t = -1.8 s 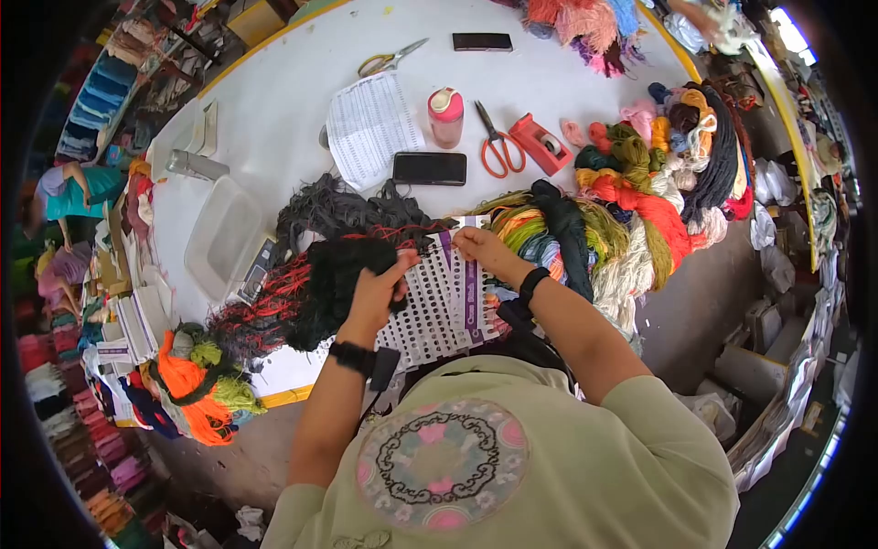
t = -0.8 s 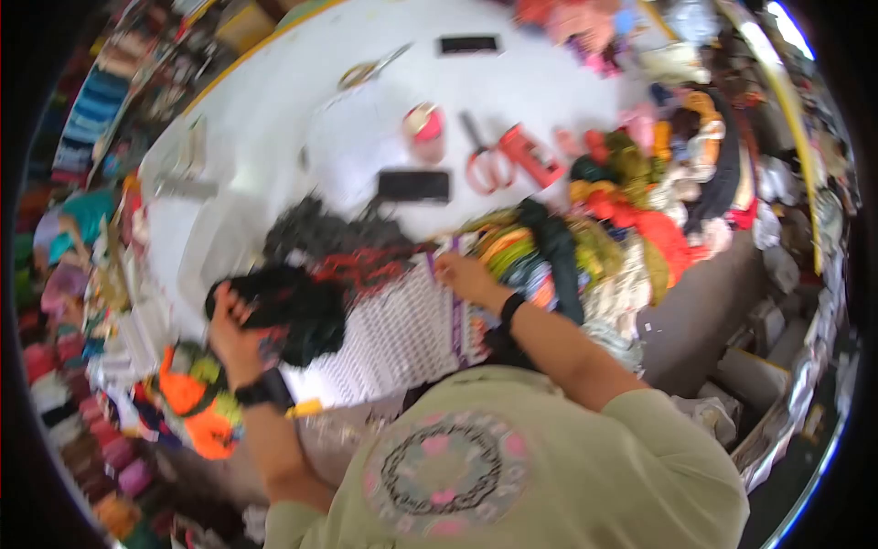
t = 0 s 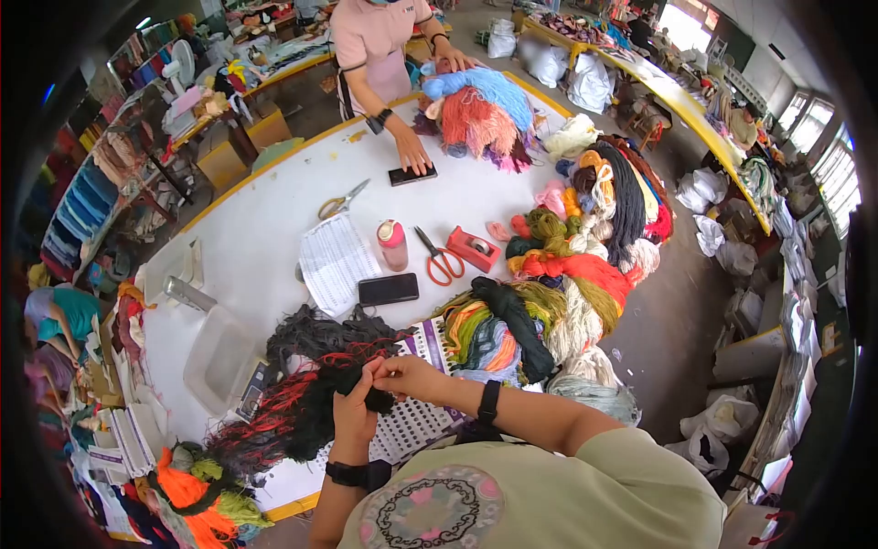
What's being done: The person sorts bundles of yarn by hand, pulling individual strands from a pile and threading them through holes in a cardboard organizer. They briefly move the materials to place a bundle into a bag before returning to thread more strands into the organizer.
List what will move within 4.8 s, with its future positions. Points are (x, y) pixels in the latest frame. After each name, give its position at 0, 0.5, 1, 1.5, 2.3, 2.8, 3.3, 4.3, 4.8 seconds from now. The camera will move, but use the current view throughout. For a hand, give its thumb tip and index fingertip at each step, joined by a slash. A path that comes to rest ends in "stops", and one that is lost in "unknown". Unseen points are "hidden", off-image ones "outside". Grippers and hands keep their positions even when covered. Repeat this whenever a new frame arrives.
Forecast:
black yarn skein: (333, 398) (323, 412) (323, 404) (310, 407) (337, 371) (345, 364) (346, 365) (341, 365) (328, 378)
left hand: (368, 371)/(376, 360) (356, 385)/(370, 376) (353, 376)/(368, 372) (244, 410)/(246, 405) (413, 339)/(414, 343) (414, 329)/(415, 338) (414, 336)/(413, 347) (392, 347)/(395, 361) (293, 367)/(304, 376)
right hand: (377, 384)/(378, 385) (370, 394)/(373, 395) (382, 387)/(383, 388) (556, 266)/(556, 270) (424, 321)/(426, 320) (419, 330)/(417, 318) (415, 333)/(410, 325) stops

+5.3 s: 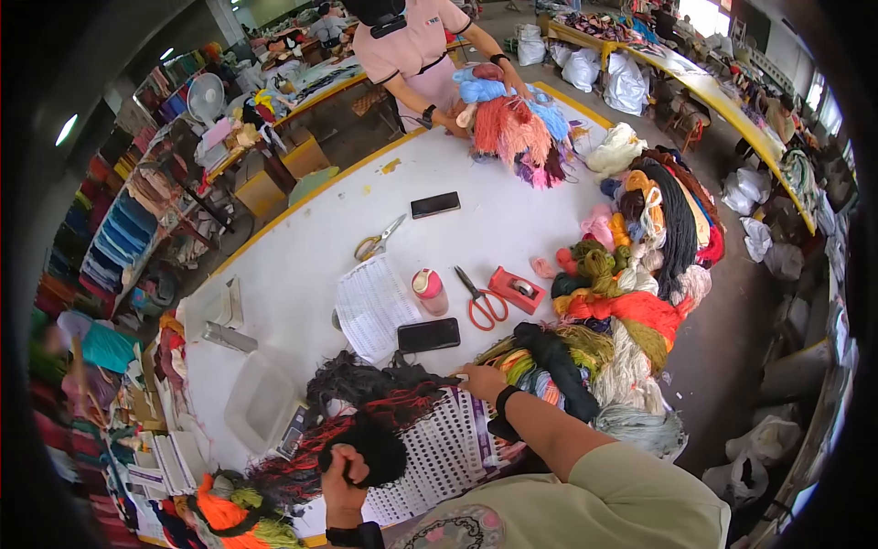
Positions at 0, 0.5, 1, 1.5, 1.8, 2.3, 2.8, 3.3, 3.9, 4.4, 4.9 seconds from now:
black yarn skein: (373, 447) (257, 515) (354, 547) outside outside outside outside outside outside (490, 522) (556, 485)
left hand: (330, 450)/(342, 453) (199, 502)/(188, 493) outside outside outside (605, 538)/(562, 473) outside outside/(576, 546) outside/(604, 506) (473, 513)/(437, 489) (567, 490)/(557, 469)
right hand: (460, 387)/(459, 374) (460, 401)/(463, 378) (356, 523)/(334, 514) (395, 529)/(387, 514) outside/(457, 534) (573, 495)/(565, 482) (525, 424)/(514, 409) (515, 542)/(481, 533) (546, 508)/(530, 490) (549, 497)/(538, 491) (577, 503)/(545, 472)

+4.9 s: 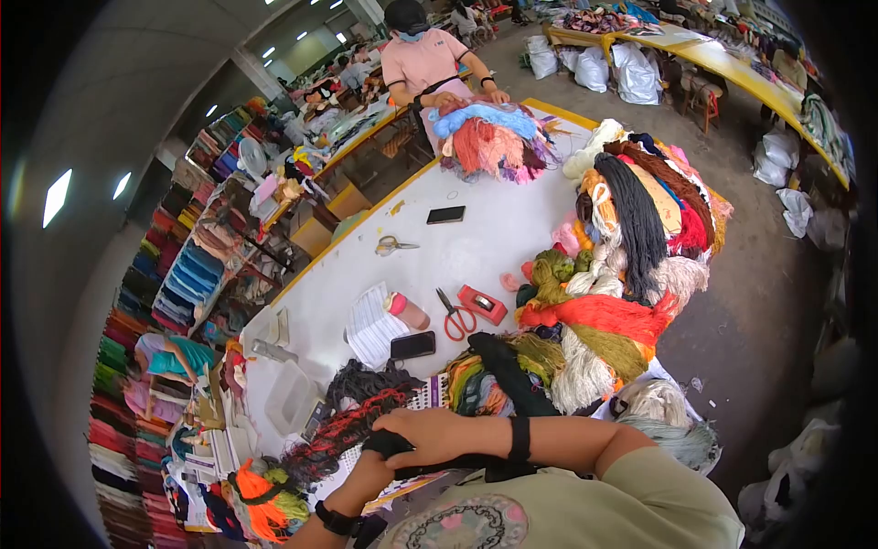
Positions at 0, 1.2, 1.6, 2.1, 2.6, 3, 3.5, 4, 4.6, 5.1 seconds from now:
black yarn skein: (392, 445) (367, 464) (350, 482) outside outside hidden hidden hidden hidden hidden
twisted green-black yarn skein: (512, 375) (485, 382) (372, 467) outside outside hidden hidden hidden hidden hidden
left hand: (413, 458)/(412, 439) (334, 443)/(374, 430) (336, 456)/(372, 457) outside outside outside outside outside outside outside
right hand: (391, 459)/(379, 428) (490, 396)/(489, 366) (375, 499)/(375, 468) outside outside unknown

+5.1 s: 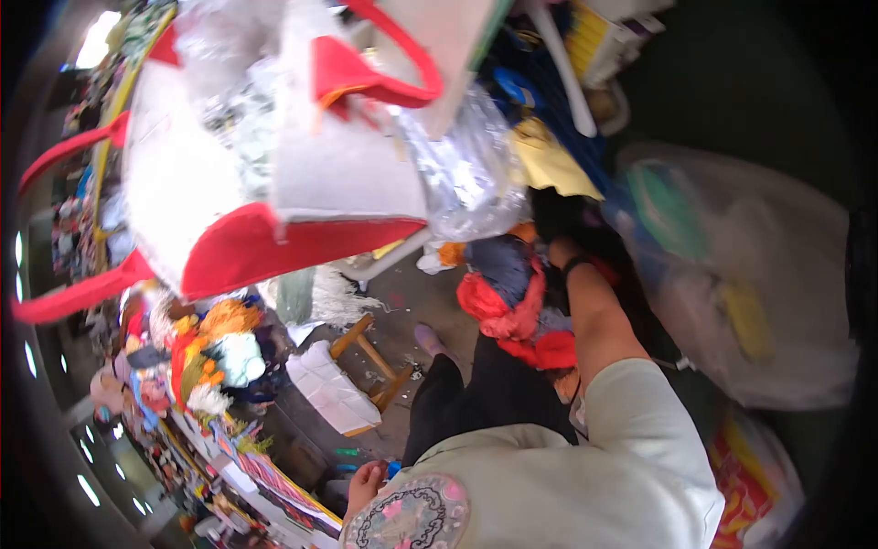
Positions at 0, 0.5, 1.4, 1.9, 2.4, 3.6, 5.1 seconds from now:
left hand: (375, 466)/(379, 462) (394, 475)/(394, 468) unknown
right hand: (550, 246)/(549, 240) (508, 281)/(501, 263) unknown

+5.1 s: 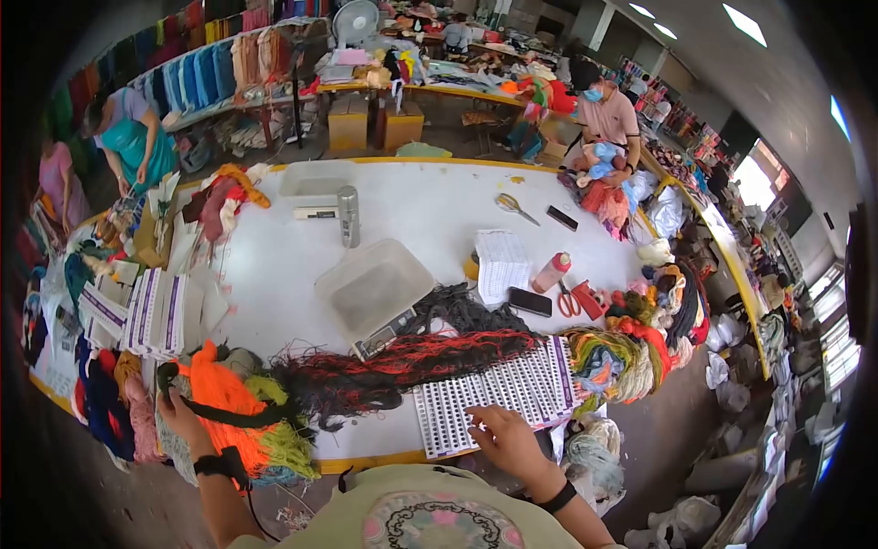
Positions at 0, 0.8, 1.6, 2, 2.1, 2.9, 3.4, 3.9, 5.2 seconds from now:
thin dark olive yarn skein: (226, 416) (421, 371) (506, 407) (511, 400) (494, 397) (493, 406) (488, 412) (490, 422) (485, 425)
left hand: (169, 389)/(166, 387) (424, 381)/(422, 371) (506, 385)/(518, 394) (513, 401)/(524, 408) (507, 381)/(523, 389) (502, 393)/(500, 384) (496, 397)/(496, 385) (494, 411)/(498, 398) (483, 415)/(489, 399)
right hand: (474, 432)/(471, 415) (730, 548)/(736, 548) (508, 401)/(511, 371) (534, 377)/(539, 357) (544, 372)/(557, 354) (521, 401)/(526, 382) (516, 405)/(520, 390) (515, 412)/(519, 401) (517, 422)/(519, 409)

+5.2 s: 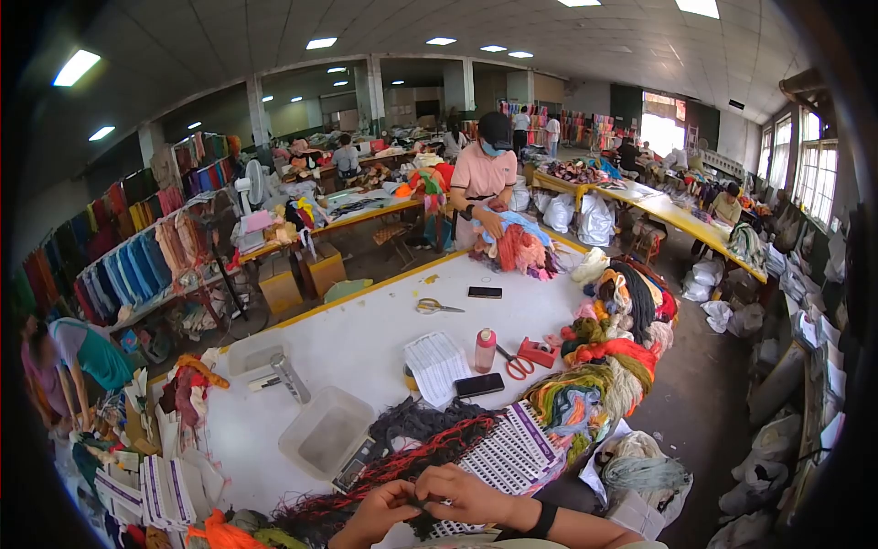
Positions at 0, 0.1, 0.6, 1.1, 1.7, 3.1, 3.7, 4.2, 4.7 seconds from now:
thin dark olive yarn skein: (423, 516) (423, 517) (413, 509) (416, 509) (426, 506) (428, 496) (437, 510) (432, 505) (437, 485)
left hand: (415, 509)/(416, 494) (416, 509)/(417, 496) (408, 498)/(411, 490) (402, 496)/(404, 485) (415, 506)/(414, 498) (416, 496)/(412, 482) (419, 503)/(412, 480) (428, 503)/(420, 482) (431, 495)/(417, 475)
right hand: (430, 508)/(424, 497) (430, 509)/(423, 500) (427, 507)/(422, 493) (430, 503)/(429, 492) (435, 496)/(425, 484) (432, 490)/(424, 475) (428, 504)/(423, 483) (432, 512)/(422, 502) (443, 483)/(445, 487)

